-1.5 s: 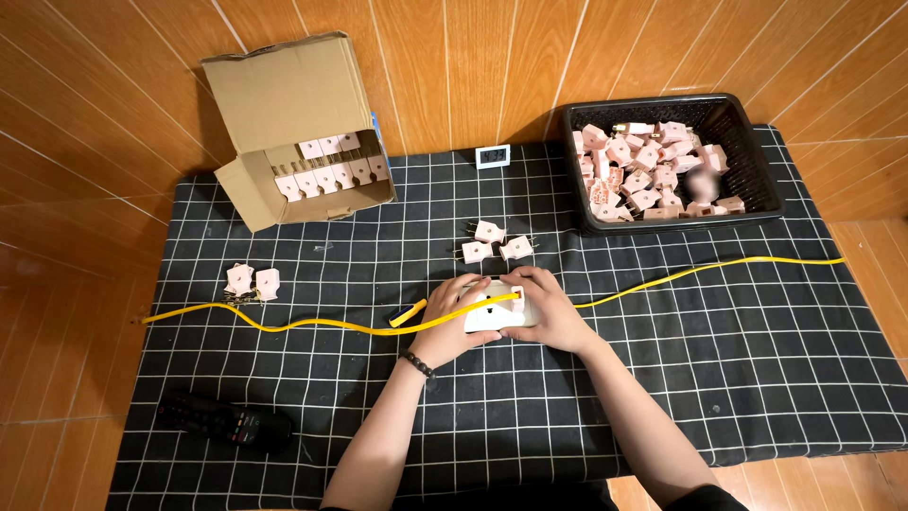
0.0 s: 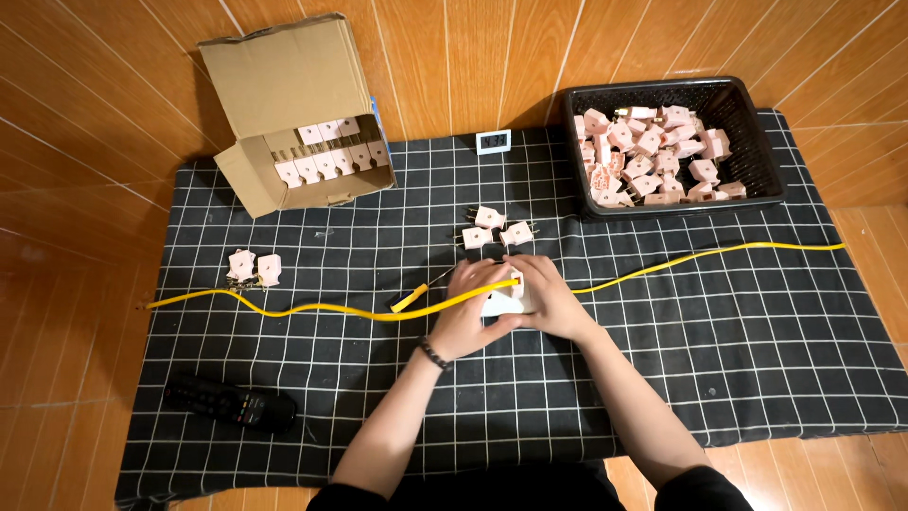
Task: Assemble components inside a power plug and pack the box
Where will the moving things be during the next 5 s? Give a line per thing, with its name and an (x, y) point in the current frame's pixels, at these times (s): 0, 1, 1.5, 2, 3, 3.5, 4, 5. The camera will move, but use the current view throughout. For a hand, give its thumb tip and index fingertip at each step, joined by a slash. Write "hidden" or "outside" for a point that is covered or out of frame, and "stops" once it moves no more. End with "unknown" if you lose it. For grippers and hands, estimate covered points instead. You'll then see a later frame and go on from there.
white socket box with yellow cord: (502, 295) (678, 280) stops
loose yellow cable: (326, 307) (322, 329) (333, 321) (338, 327) stops
yellow and blue screwdriver: (418, 292) (418, 292) (418, 292) (456, 294) (468, 304) (460, 306) stops
pink plug cover half: (516, 284) (529, 312) (543, 283) (531, 281) (519, 283) stops
pink plug base half: (519, 285) (531, 314) (545, 284) (532, 283) (527, 284) stops
left hand: (523, 320)/(510, 265) (491, 326)/(499, 309) (476, 363)/(484, 347) (435, 294)/(448, 285) (464, 315)/(475, 303) (453, 301)/(455, 303) (453, 309)/(466, 290) (457, 309)/(465, 285)
right hand: (501, 325)/(503, 261) (572, 318)/(570, 305) (540, 285)/(523, 276) (524, 292)/(516, 271) (514, 297)/(506, 293) (511, 300)/(506, 294) (509, 299)/(504, 296) (512, 299)/(506, 289)

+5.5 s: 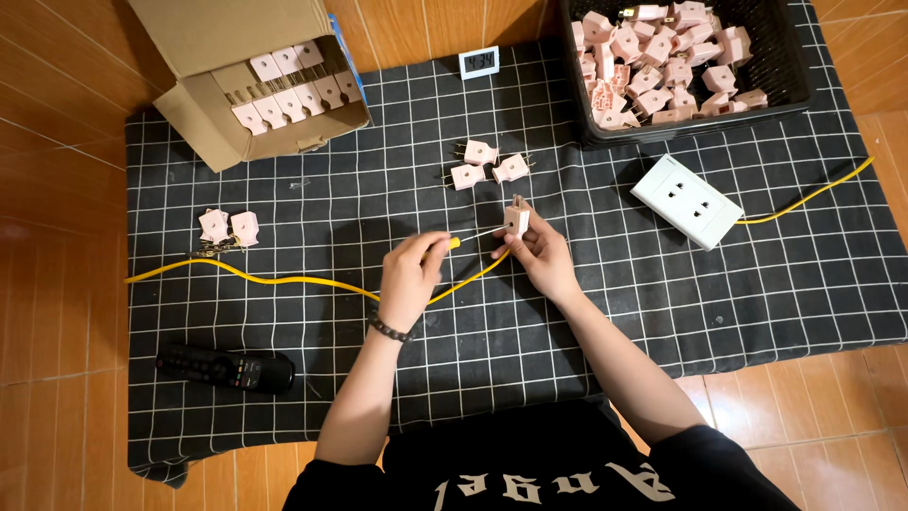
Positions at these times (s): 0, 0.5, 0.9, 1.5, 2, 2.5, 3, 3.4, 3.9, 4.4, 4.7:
loose yellow cable: (321, 281) (320, 281) (320, 283) (317, 287) (310, 298) (312, 289) stops
yellow and blue screwdriver: (453, 243) (450, 246) (449, 250) (452, 232) (422, 240) (422, 240) (422, 240) (422, 240) (428, 226) (443, 244) (445, 247)
pink plug cover half: (514, 220) (512, 220) (511, 222) (502, 235) (481, 252) (466, 243) stops
pink plug base half: (522, 220) (520, 220) (520, 222) (511, 236) (497, 251) (508, 229) (536, 212) stops
metal plug prong: hidden hidden hidden hidden hidden hidden (505, 218) (507, 233) stops
left hand: (445, 241)/(449, 234) (449, 240)/(450, 233) (445, 241)/(449, 248) (452, 244)/(452, 230) (494, 273)/(480, 230) (480, 262)/(473, 239) (480, 265)/(484, 257) (487, 273)/(490, 268) (416, 236)/(421, 222) (439, 246)/(443, 240) (444, 247)/(447, 242)
right hand: (506, 236)/(517, 196) (507, 238)/(513, 198) (505, 237)/(510, 200) (514, 232)/(496, 219) (498, 246)/(484, 231) (512, 235)/(506, 208) (536, 218)/(538, 196) (519, 227)/(514, 216) (523, 222)/(516, 221) stops

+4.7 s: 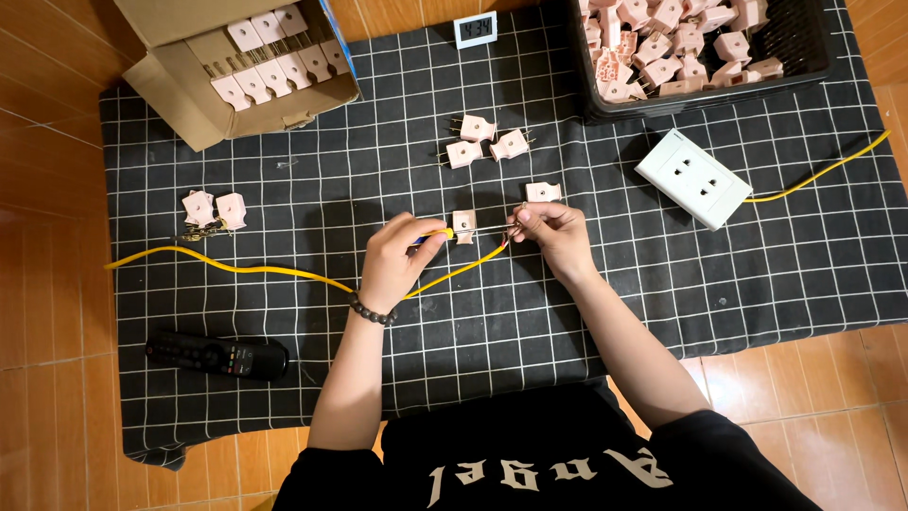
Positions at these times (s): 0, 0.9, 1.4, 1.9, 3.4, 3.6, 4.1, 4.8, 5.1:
yellow and blue screwdriver: (444, 234) (448, 232) (449, 237) (451, 235) (461, 269) (461, 269) (466, 272) (456, 249) (445, 240)
metal plug prong: (512, 221) (514, 221) (512, 222) (514, 221) (508, 207) (508, 209) (492, 195) stops
left hand: (443, 232)/(446, 227) (441, 234)/(446, 217) (438, 232)/(443, 230) (446, 239)/(452, 222) (470, 258)/(464, 254) (471, 256)/(465, 254) (473, 263)/(470, 259) (463, 256)/(464, 234) (445, 245)/(452, 233)

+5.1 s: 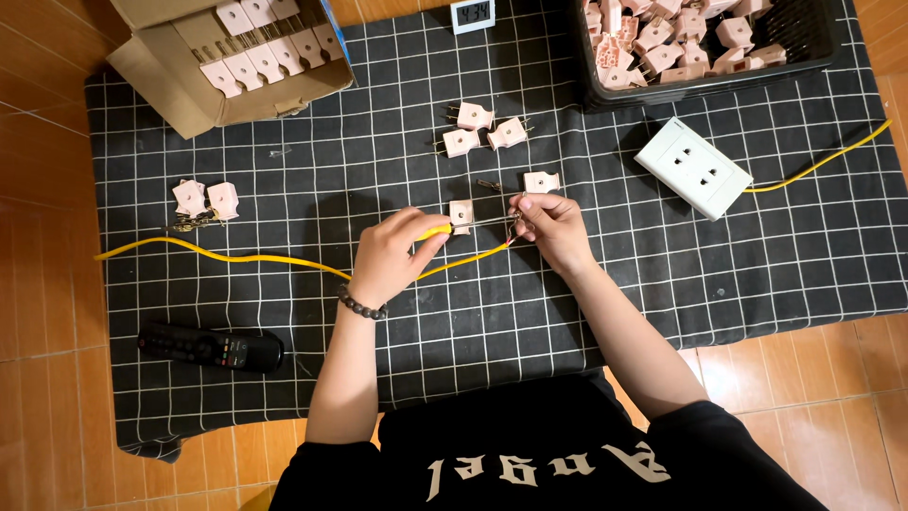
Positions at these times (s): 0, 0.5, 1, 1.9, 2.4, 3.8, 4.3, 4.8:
loose yellow cable: (304, 260) (304, 263) (302, 264) (304, 261) (301, 275) (295, 282) stops
yellow and blue screwdriver: (444, 230) (448, 223) (446, 227) (456, 236) (452, 244) (442, 224) (415, 202) (415, 202)
metal plug prong: (514, 214) (511, 215) (510, 215) (515, 216) (497, 226) (499, 217) (480, 229) (481, 234)
left hand: (444, 236)/(450, 224) (437, 230)/(451, 222) (441, 233)/(449, 222) (453, 229)/(453, 224) (475, 243)/(472, 231) (452, 221)/(450, 197) (450, 220)/(456, 193) (468, 236)/(474, 229)
right hand: (521, 198)/(512, 197) (515, 206)/(509, 205) (513, 208)/(506, 206) (519, 203)/(513, 201) (504, 213)/(493, 210) (505, 209)/(498, 195) (485, 235)/(482, 212) (523, 202)/(527, 169)

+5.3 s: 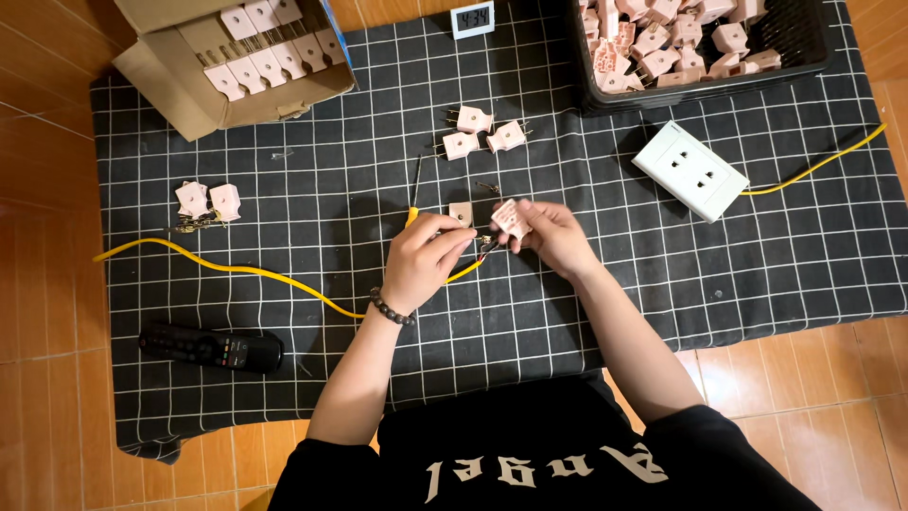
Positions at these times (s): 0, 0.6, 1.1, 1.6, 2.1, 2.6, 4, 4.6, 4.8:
yellow and blue screwdriver: (413, 209) (413, 209) (413, 209) (406, 204) (452, 229) stops
pink plug base half: (511, 219) (493, 253) (498, 234) (516, 208) stops
metal plug prong: (482, 238) (480, 241) (486, 224) (506, 196) stops
left hand: (467, 237)/(473, 233) (468, 237)/(476, 238) (438, 219)/(427, 192) (383, 205)/(393, 192) (459, 234)/(457, 226) (446, 229)/(446, 238) (451, 231)/(437, 191) (450, 232)/(440, 195) (460, 233)/(457, 194)
right hand: (519, 200)/(496, 214) (491, 229)/(484, 258) (494, 231)/(482, 221) (515, 205)/(506, 192) (515, 206)/(511, 190) stops

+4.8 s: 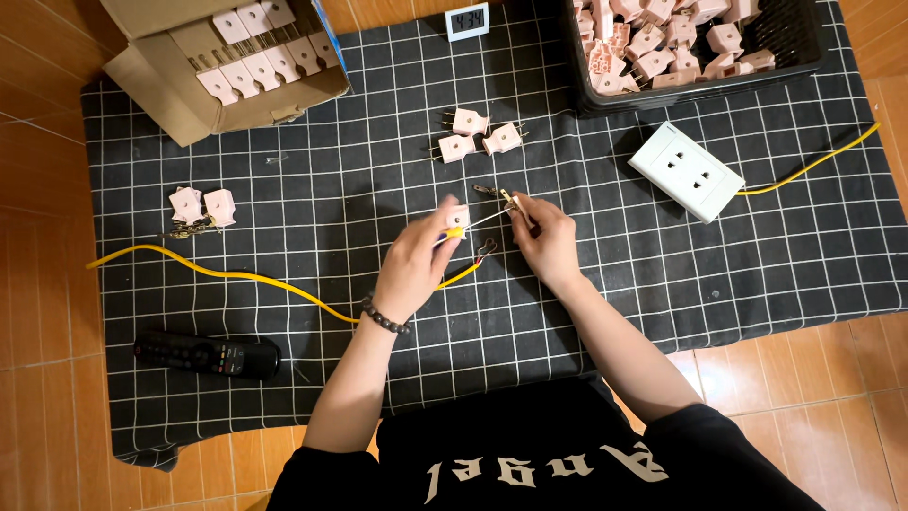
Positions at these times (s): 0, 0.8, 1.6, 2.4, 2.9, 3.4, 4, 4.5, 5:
yellow and blue screwdriver: (455, 231) (397, 215) (403, 224) (403, 224) (403, 224) (405, 219) (426, 224) (441, 241) (440, 240)
pink plug base half: (515, 206) (530, 198) (505, 207) (489, 231) (490, 238) (505, 212) (516, 205) stops
metal plug prong: (485, 189) (485, 189) (471, 211) (476, 231) (475, 232) (493, 207) (504, 194) stops
metal plug prong: (505, 196) (526, 184) (501, 193) (480, 220) (480, 227) (498, 198) (512, 189) stops
left hand: (458, 237)/(455, 198) (400, 219)/(395, 208) (452, 230)/(454, 218) (461, 237)/(475, 235) (459, 236)/(473, 238) (411, 232)/(406, 207) (433, 228)/(430, 212) (448, 241)/(451, 232) (446, 237)/(443, 238)
right hand: (514, 214)/(514, 195) (532, 196)/(525, 185) (505, 205)/(491, 203) (482, 244)/(470, 219) (479, 248)/(465, 226) (498, 218)/(490, 200) (510, 208)/(505, 194) stops

